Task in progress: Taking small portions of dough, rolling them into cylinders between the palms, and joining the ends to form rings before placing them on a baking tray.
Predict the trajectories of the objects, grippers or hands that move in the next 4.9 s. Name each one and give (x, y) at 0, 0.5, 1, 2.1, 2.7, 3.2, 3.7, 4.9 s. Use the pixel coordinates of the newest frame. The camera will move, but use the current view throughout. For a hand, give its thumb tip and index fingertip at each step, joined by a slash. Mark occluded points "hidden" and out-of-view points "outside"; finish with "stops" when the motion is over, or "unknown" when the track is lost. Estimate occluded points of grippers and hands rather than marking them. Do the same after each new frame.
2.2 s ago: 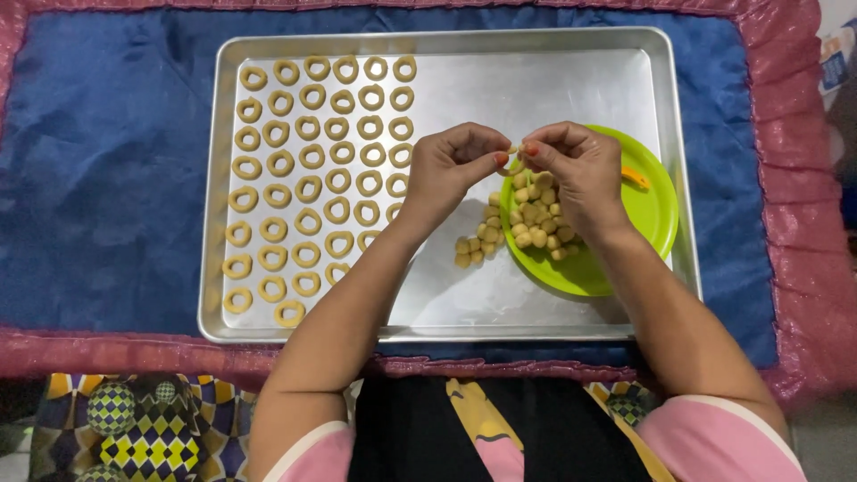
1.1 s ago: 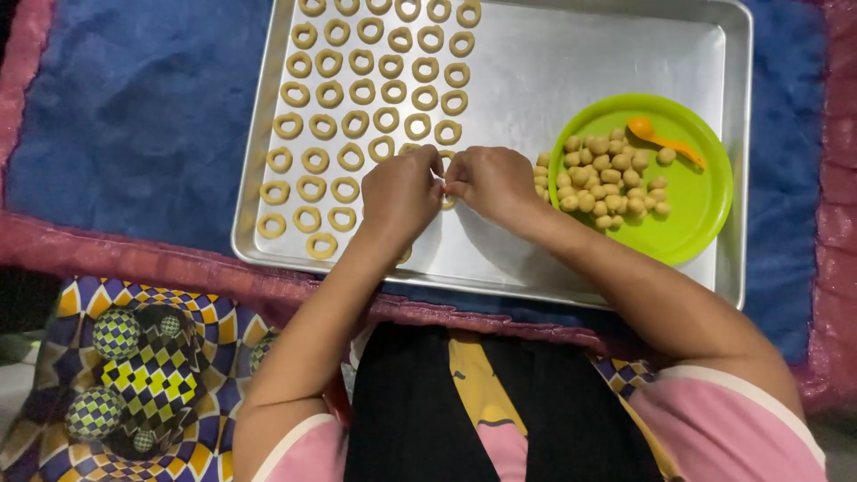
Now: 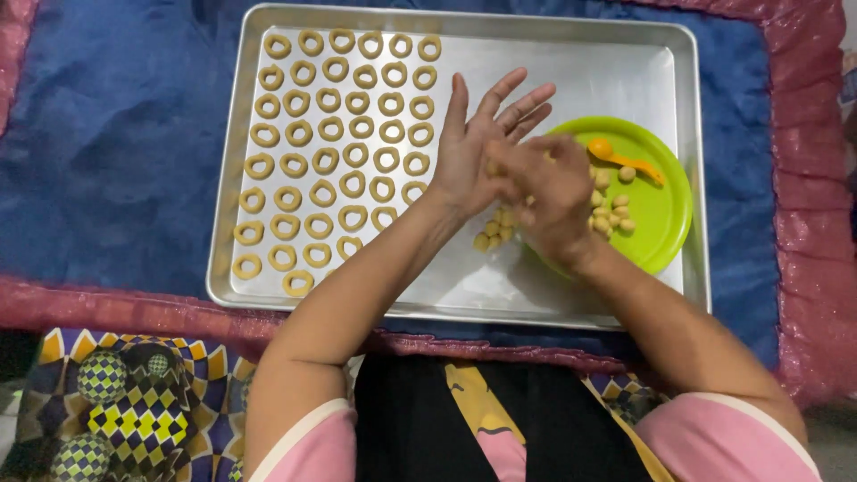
small dough piece: (494, 166) (476, 177) (471, 170) hidden hidden (493, 182) (477, 171) (499, 177)
left hand: (453, 82)/(525, 71) (408, 103)/(501, 69) (400, 107)/(496, 75) (413, 102)/(517, 84) (414, 104)/(518, 85) (416, 102)/(529, 86) (415, 104)/(518, 88) (447, 108)/(546, 103)
right hand: (485, 181)/(493, 151) (459, 254)/(474, 156) (458, 254)/(468, 156) (460, 278)/(449, 191) (455, 283)/(449, 196) (475, 233)/(490, 130) (461, 243)/(473, 145) (484, 195)/(487, 158)

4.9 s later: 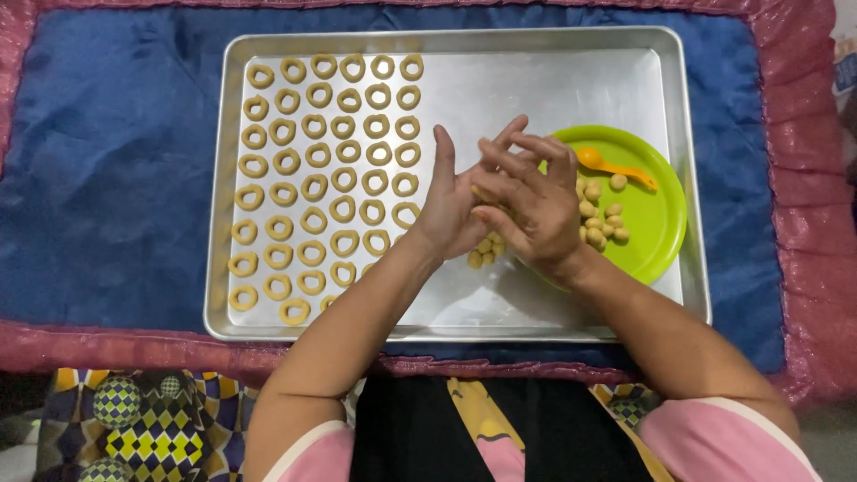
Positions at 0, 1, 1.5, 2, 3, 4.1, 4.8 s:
small dough piece: (481, 194) (492, 148) (512, 168) (499, 174) (406, 292) stops
left hand: (426, 129)/(523, 119) (470, 128)/(475, 124) (505, 160)/(504, 154) (495, 174)/(495, 162) (401, 247)/(405, 232) (389, 122)/(480, 95) (376, 123)/(466, 81)
right hand: (468, 212)/(468, 176) (515, 180)/(518, 157) (524, 152)/(527, 140) (498, 164)/(502, 158) (441, 231)/(442, 231) (455, 218)/(483, 138) (431, 279)/(436, 191)

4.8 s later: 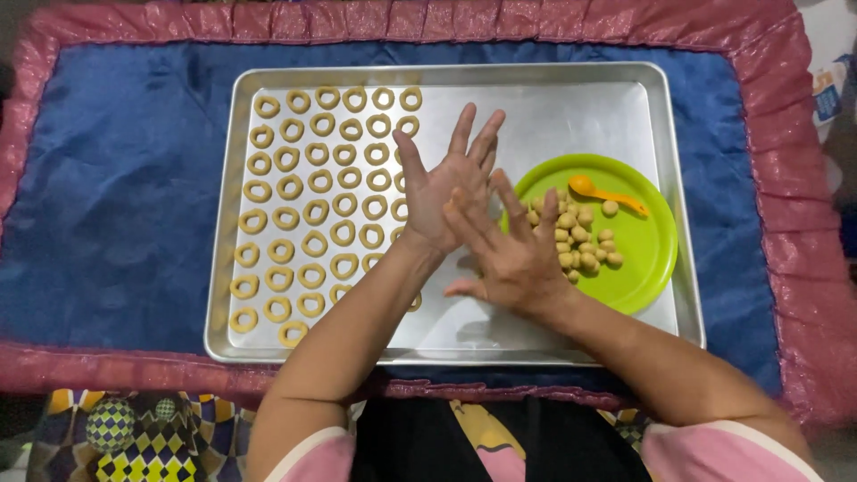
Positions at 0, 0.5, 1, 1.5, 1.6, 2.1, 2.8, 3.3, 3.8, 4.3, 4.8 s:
small dough piece: hidden hidden (492, 193) (464, 197) (490, 206) (488, 206) (486, 206) (471, 201) (457, 195) (463, 195) (474, 202)
left hand: (388, 140)/(471, 103) (398, 139)/(487, 107) (405, 132)/(507, 114) (411, 133)/(509, 117) (413, 132)/(522, 120) (408, 137)/(503, 122) (412, 136)/(516, 122) (407, 138)/(506, 121) stops
right hand: (439, 291)/(444, 205) (444, 298)/(445, 211) (468, 240)/(491, 144) (445, 265)/(460, 171) (460, 246)/(494, 141) (448, 289)/(441, 204) (473, 252)/(486, 148) (452, 301)/(438, 215) (456, 277)/(453, 182) (455, 266)/(456, 174) (455, 304)/(437, 214)

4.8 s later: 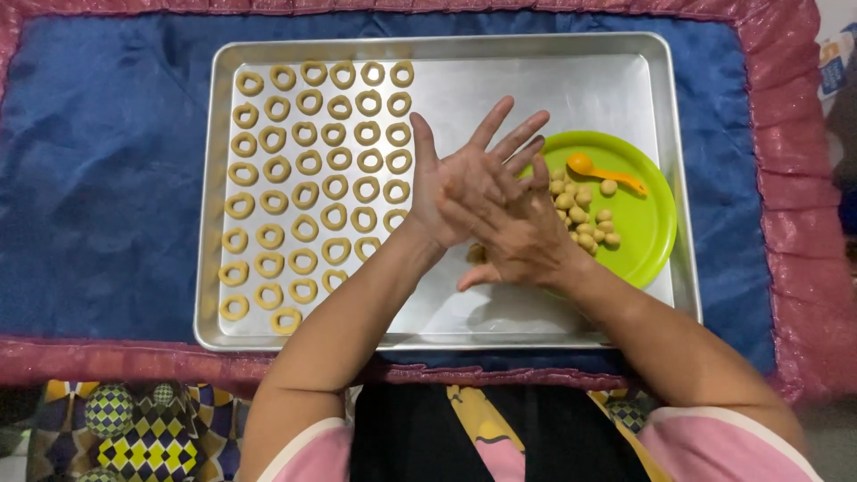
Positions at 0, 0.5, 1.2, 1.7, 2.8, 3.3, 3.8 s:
small dough piece: (472, 186) (485, 195) (491, 142) (514, 153) (500, 171) (424, 260) (417, 272)
left hand: (405, 118)/(508, 97) (410, 119)/(516, 104) (481, 115)/(497, 124) (497, 136)/(490, 124) (489, 185)/(495, 159) (419, 265)/(414, 252) (406, 276)/(404, 261)
right hand: (452, 291)/(433, 199) (495, 241)/(488, 130) (499, 171)/(511, 155) (535, 150)/(541, 134) (505, 171)/(504, 157) (435, 264)/(436, 261) (428, 269)/(432, 268)

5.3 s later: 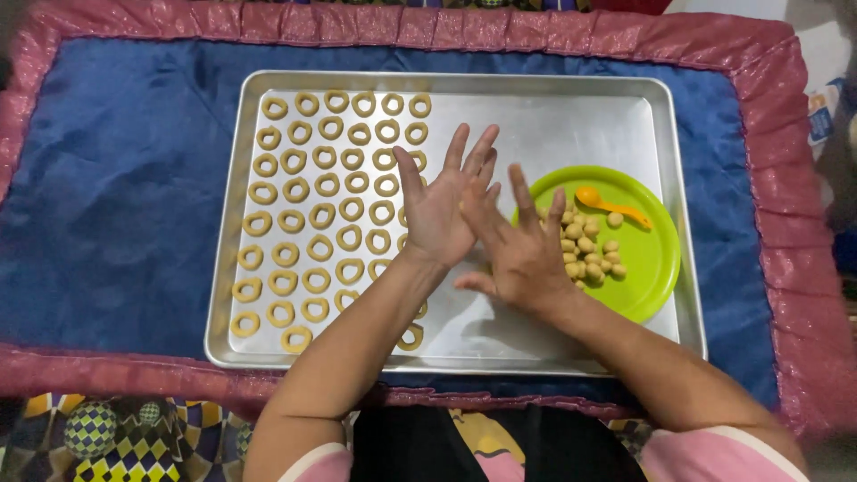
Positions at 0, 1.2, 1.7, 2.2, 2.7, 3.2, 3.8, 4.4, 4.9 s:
small dough piece: (463, 206) hidden (466, 213) (482, 214) hidden hidden hidden (468, 205) (487, 204)
left hand: (389, 153)/(467, 120) (390, 163)/(482, 129) (400, 157)/(491, 137) (402, 154)/(502, 136) (402, 154)/(494, 137) (404, 155)/(501, 139) (403, 157)/(505, 144) (405, 152)/(507, 136) (401, 151)/(508, 133)
right hand: (450, 289)/(462, 196) (446, 312)/(450, 214) (450, 291)/(463, 191) (459, 267)/(475, 175) (449, 286)/(453, 199) (453, 307)/(445, 223) (450, 294)/(452, 205) (461, 277)/(469, 182) (465, 290)/(465, 194)

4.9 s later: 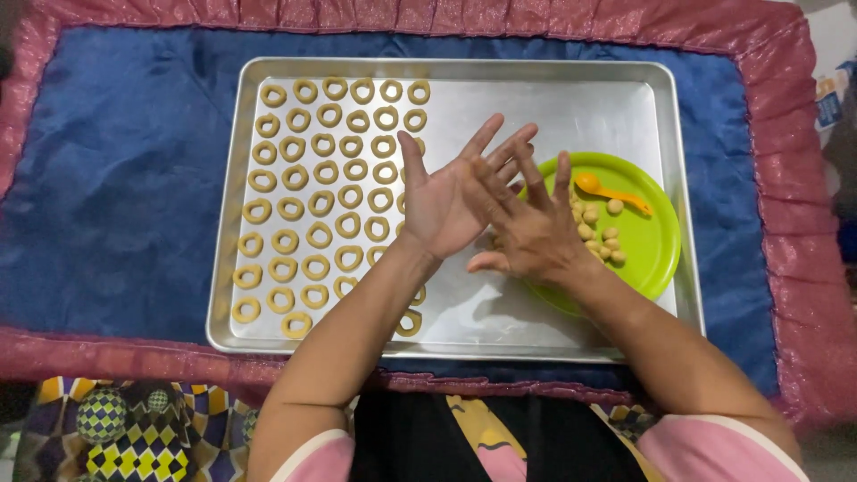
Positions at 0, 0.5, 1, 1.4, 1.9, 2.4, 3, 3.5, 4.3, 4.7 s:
small dough piece: (483, 185) (503, 184) (503, 141) (488, 161) (507, 171) (505, 176) (458, 105) (443, 85) (432, 100) (432, 100)
left hand: (396, 132)/(503, 113) (445, 142)/(527, 126) (502, 151)/(512, 151) (486, 146)/(478, 131) (500, 168)/(496, 156) (499, 179)/(502, 165) (449, 105)/(444, 93) (430, 78)/(427, 82) (434, 59)/(437, 50) (444, 138)/(442, 120)
right hand: (461, 273)/(460, 176) (483, 190)/(494, 174) (505, 176)/(513, 160) (498, 199)/(500, 168) (516, 168)/(518, 145) (502, 168)/(507, 159) (468, 98)/(465, 96) (452, 78)/(451, 80) (491, 217)/(498, 217) (493, 237)/(490, 228)

